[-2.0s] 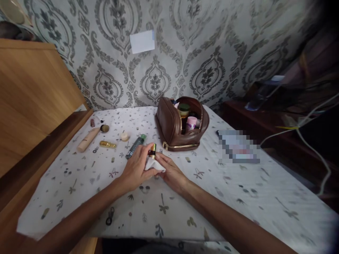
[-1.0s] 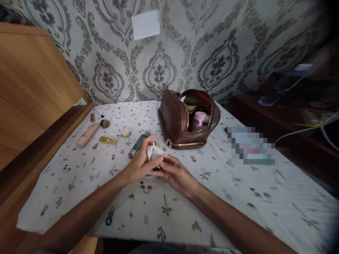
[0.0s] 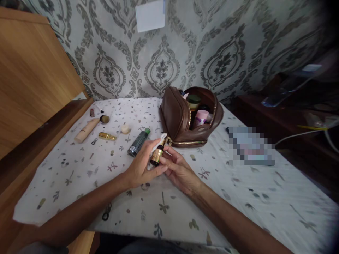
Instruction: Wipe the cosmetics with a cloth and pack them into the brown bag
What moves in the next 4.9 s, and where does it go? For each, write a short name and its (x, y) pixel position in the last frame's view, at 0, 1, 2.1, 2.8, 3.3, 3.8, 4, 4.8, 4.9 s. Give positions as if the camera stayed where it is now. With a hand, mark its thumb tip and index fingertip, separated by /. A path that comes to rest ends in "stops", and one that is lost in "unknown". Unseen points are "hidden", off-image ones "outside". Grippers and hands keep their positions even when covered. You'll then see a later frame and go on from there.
white cloth: (157, 144) hidden (191, 146) (194, 102) (197, 122) (195, 124) (197, 121) (198, 120) (201, 111)
gold and black bottle: (158, 152) (170, 143) (224, 98) (203, 102) hidden hidden hidden hidden hidden
right hand: (160, 158)/(161, 150) (182, 153)/(178, 148) (233, 94)/(233, 96) (215, 128)/(207, 128) (218, 138)/(209, 133) (217, 111)/(207, 115) (214, 110)/(207, 116) (220, 119)/(214, 126) (222, 119)/(216, 127)

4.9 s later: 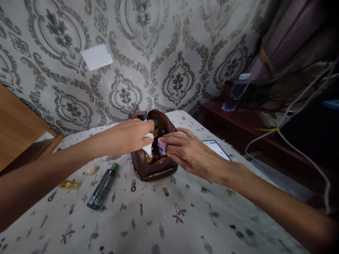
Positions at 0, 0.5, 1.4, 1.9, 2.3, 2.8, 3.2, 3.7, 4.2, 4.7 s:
white cloth: (148, 145) (146, 191) (115, 192) (54, 171) (62, 192) (106, 223) (110, 212) (105, 225) (135, 204) (155, 189)
shiny gold tube: (69, 185) (69, 185) (69, 185) (69, 185) (70, 187) (113, 204) (118, 204) (112, 213) (146, 187) (154, 152)
left hand: (150, 141)/(149, 139) (145, 185)/(155, 166) (112, 193)/(121, 184) (63, 175)/(69, 171) (68, 191)/(67, 191) (102, 191)/(108, 197) (116, 217)/(116, 191) (99, 200)/(106, 220) (134, 198)/(139, 176) (148, 195)/(156, 169)
right hand: (168, 152)/(167, 159) (169, 164)/(160, 167) (157, 167)/(153, 165) (153, 169)/(146, 158) (134, 193)/(123, 192) (103, 213)/(109, 194) (110, 207)/(121, 198) (105, 223)/(113, 206) (148, 181)/(152, 169) (155, 154)/(154, 151)

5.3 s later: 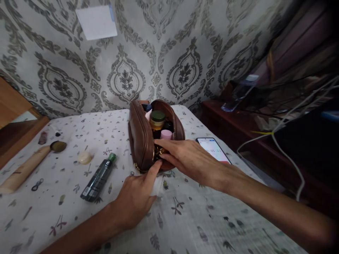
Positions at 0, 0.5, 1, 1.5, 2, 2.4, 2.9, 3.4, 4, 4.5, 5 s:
white cloth: (157, 186) hidden hidden hidden hidden hidden hidden hidden hidden (142, 171) (142, 169)
gold and black bottle: hidden hidden hidden hidden hidden (167, 122) (165, 131) hidden hidden hidden hidden
left hand: (150, 191)/(161, 161) (146, 185)/(158, 154) (138, 179)/(154, 152) (139, 179)/(154, 152) (143, 181)/(155, 151) (142, 181)/(154, 151) (141, 181)/(155, 152) (141, 181)/(155, 152) (141, 181)/(154, 152) (129, 173)/(150, 148) (123, 172)/(152, 146)
right hand: (162, 154)/(158, 152) (164, 145)/(164, 152) (161, 147)/(158, 148) (161, 147)/(155, 146) (156, 137)/(153, 136) (166, 104)/(160, 108) (162, 138)/(158, 134) (160, 144)/(158, 144) (160, 137)/(157, 141) (160, 147)/(163, 151) (163, 150)/(170, 155)

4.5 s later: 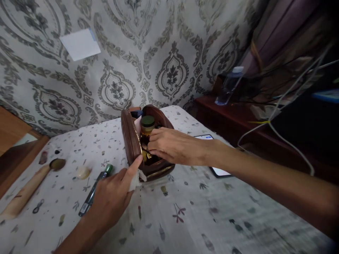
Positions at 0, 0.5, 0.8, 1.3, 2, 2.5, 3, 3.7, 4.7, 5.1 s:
white cloth: (135, 181) (134, 178) (135, 181) (110, 196) (106, 193) (92, 187) (37, 158) (42, 158) (98, 218) (96, 232)
small pink lip gloss: (43, 157) (43, 157) (43, 157) (43, 157) (43, 157) (43, 157) hidden hidden (135, 180) (133, 192)
left hand: (124, 184)/(139, 156) (117, 183)/(140, 154) (120, 184)/(141, 157) (109, 194)/(110, 168) (106, 199)/(107, 171) (90, 193)/(95, 172) (37, 156)/(34, 154) (39, 147)/(44, 147) (89, 208)/(100, 190) (95, 209)/(104, 190)
right hand: (150, 153)/(155, 157) (154, 156)/(161, 160) (154, 156)/(160, 160) (139, 124)/(134, 123) (135, 123)/(134, 123) (113, 141)/(111, 138) (93, 223)/(88, 232) (98, 217)/(98, 215) (104, 212)/(109, 207) (99, 227)/(99, 221)

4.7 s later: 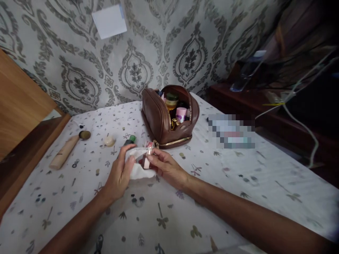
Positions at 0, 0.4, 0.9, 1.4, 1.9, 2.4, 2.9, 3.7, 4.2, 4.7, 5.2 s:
white cloth: (138, 164) (139, 171) (146, 176) (131, 165) (139, 158) (125, 149) (132, 152) (148, 168) (131, 154) (143, 165) (131, 155)
small pink lip gloss: (148, 158) (146, 167) (149, 152) (138, 170) (156, 150) (153, 156) (143, 160) (138, 155) (143, 166) (144, 154) (149, 163)
dark green bottle: (129, 142) (129, 142) (129, 142) (129, 142) (129, 142) (110, 146) stops
left hand: (133, 155)/(135, 147) (136, 157)/(141, 145) (144, 169)/(151, 165) (132, 164)/(136, 160) (137, 161)/(144, 151) (123, 152)/(127, 144) (131, 154)/(135, 150) (144, 170)/(153, 162) (133, 155)/(134, 155) (142, 167)/(147, 160) (133, 157)/(134, 152)
right hand: (147, 155)/(146, 158) (145, 163)/(139, 165) (148, 154)/(144, 156) (154, 165)/(137, 171) (153, 151)/(147, 154) (146, 156)/(144, 158) (146, 163)/(138, 157) (147, 159)/(141, 155) (143, 168)/(138, 165) (146, 162)/(141, 165) (144, 165)/(138, 159)

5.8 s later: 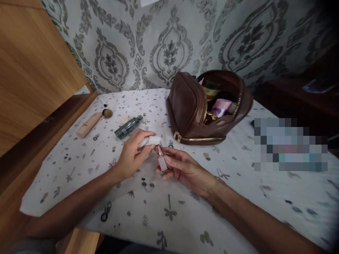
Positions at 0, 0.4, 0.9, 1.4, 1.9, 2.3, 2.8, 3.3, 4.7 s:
white cloth: (151, 141) (168, 164) (152, 141) (167, 163) (152, 142) (166, 164) (157, 149) (159, 150) (145, 146)
small pink lip gloss: (161, 159) (167, 144) (162, 160) (168, 144) (162, 160) (168, 144) (164, 155) (165, 159) (157, 155)
left hand: (152, 142)/(156, 136) (162, 163)/(176, 156) (153, 144)/(157, 136) (164, 163)/(177, 157) (153, 144)/(157, 137) (166, 168)/(176, 160) (159, 152)/(164, 143) (158, 152)/(164, 143) (148, 139)/(150, 137)
right hand: (163, 158)/(155, 151) (169, 148)/(164, 143) (165, 158)/(155, 148) (169, 148)/(165, 141) (163, 158)/(155, 147) (168, 151)/(164, 142) (164, 156)/(157, 148) (167, 154)/(159, 145) (157, 165)/(154, 153)

